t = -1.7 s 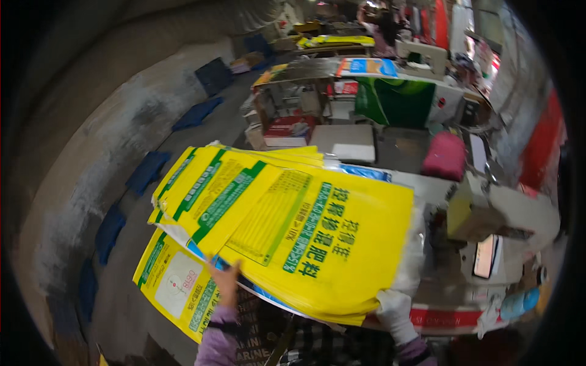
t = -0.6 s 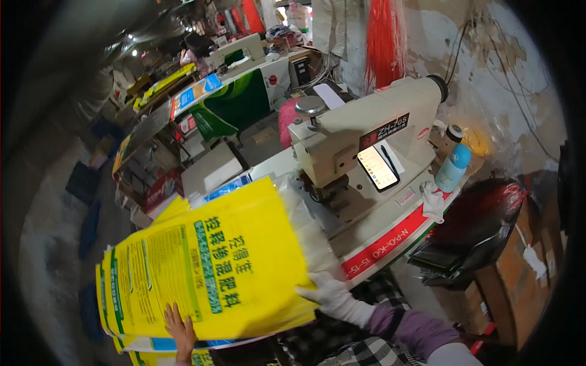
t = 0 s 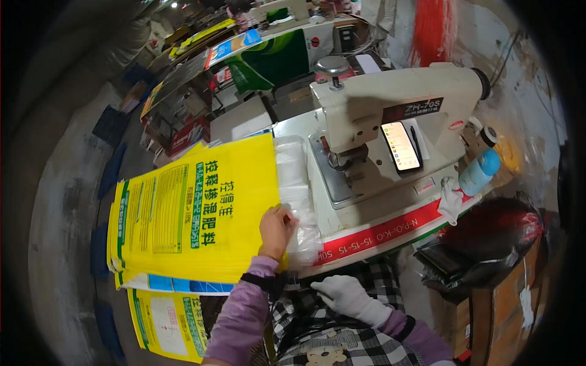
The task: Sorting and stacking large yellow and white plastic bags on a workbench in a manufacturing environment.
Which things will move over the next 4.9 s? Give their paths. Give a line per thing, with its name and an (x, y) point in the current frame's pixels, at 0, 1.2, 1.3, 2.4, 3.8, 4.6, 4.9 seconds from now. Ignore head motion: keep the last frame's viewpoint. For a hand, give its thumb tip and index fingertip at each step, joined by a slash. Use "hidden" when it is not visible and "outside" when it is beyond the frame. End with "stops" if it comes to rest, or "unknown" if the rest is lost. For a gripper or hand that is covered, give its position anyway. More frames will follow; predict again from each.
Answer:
yellow printed bag with clear liner: (194, 209) (199, 206) (195, 207) (208, 228) (199, 233) (274, 194) (259, 153)
left hand: (299, 222)/(293, 215) (271, 228)/(272, 227) (268, 225)/(269, 223) (231, 326)/(230, 325) (156, 161)/(160, 151) (320, 165)/(322, 162) (281, 194)/(272, 184)
right hand: (325, 292)/(321, 283) (293, 233)/(302, 225) (272, 237)/(279, 231) (285, 230)/(275, 234) (257, 282)/(249, 268) (366, 247)/(358, 246) (356, 205)/(352, 193)

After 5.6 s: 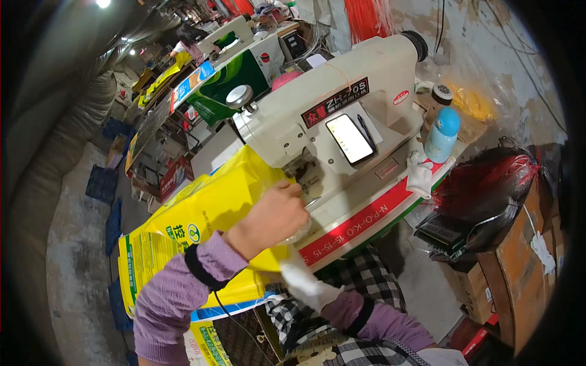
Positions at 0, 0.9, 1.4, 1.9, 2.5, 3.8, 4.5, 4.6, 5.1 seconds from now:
yellow printed bag with clear liner: (215, 215) (257, 207) (231, 198) (218, 233) (221, 233) (226, 264) (215, 231) (204, 222) (178, 251)
left hand: (291, 224)/(290, 217) (254, 249)/(256, 244) (277, 265)/(258, 246) (313, 288)/(319, 278) (118, 272)/(115, 258) (311, 257)/(311, 234) (286, 225)/(286, 220) (268, 218)/(268, 214) (236, 263)/(242, 257)
right hand: (276, 255)/(274, 241) (304, 251)/(313, 229) (313, 225)/(310, 196) (305, 215)/(305, 207) (301, 247)/(298, 238) (314, 281)/(324, 283) (306, 243)/(310, 237) (286, 232)/(289, 229) (255, 325)/(243, 306)

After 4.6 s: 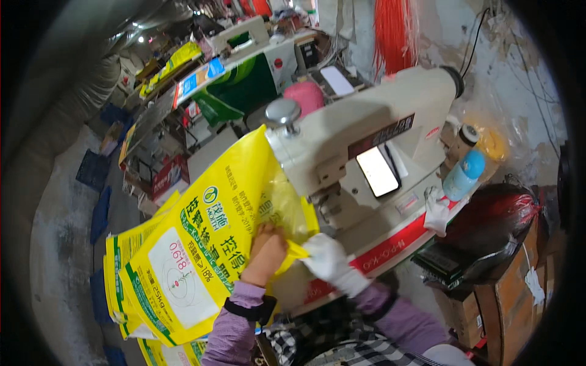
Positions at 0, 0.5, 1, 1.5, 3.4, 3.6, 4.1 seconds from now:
yellow printed bag with clear liner: (211, 240) (174, 287) (167, 332) (200, 319) (206, 232) (197, 247) (194, 312)
left hand: (281, 242)/(281, 238) (254, 295)/(263, 290) (177, 314)/(200, 323) (206, 210)/(211, 215) (233, 310)/(213, 289) (213, 297)/(191, 279) (171, 334)/(169, 314)
right hand: (300, 259)/(304, 256) (262, 351)/(250, 332) (271, 297)/(260, 295) (291, 338)/(281, 337) (289, 271)/(296, 264) (272, 287)/(279, 277) (270, 269)/(265, 236)

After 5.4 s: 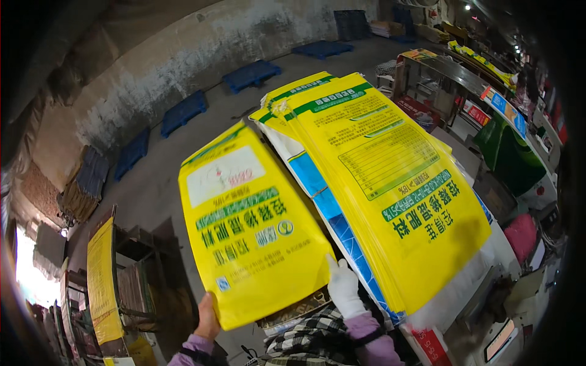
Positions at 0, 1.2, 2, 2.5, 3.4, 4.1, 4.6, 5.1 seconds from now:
yellow printed bag with clear liner: (245, 224) (415, 324) stops
yellow printed bag with clear liner: (389, 174) (389, 174) (388, 175) (385, 172) (391, 178) (358, 193) (357, 193) (338, 181)
left hand: (211, 292)/(222, 287) (407, 321)/(421, 313) (428, 286)/(428, 284) (433, 280)/(433, 272) (424, 283)/(418, 282) (325, 294)/(341, 294) (321, 297)/(317, 292) (441, 142)/(449, 140)
right hand: (335, 273)/(331, 258) (335, 325)/(336, 319) (436, 297)/(437, 299) (428, 283)/(433, 287) (418, 289)/(414, 281) (450, 290)/(467, 286) (447, 294)/(455, 287) (392, 313)/(398, 299)

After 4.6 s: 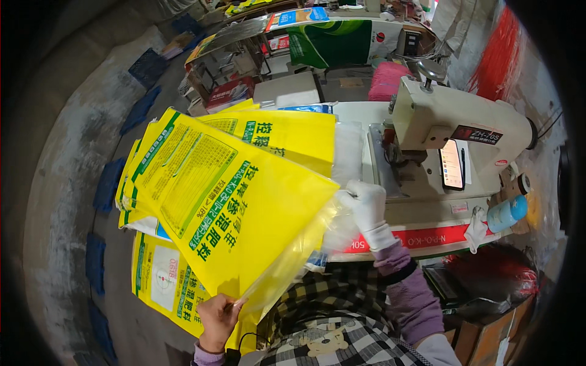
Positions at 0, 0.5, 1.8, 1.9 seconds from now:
yellow printed bag with clear liner: (224, 201) (212, 207) (318, 163) (304, 162)
left hand: (241, 302)/(233, 302) (201, 123)/(207, 112) (337, 248)/(329, 243) (338, 251)/(335, 246)
right hand: (340, 199)/(340, 187) (281, 270)/(273, 258) (355, 215)/(355, 202) (349, 222)/(346, 209)

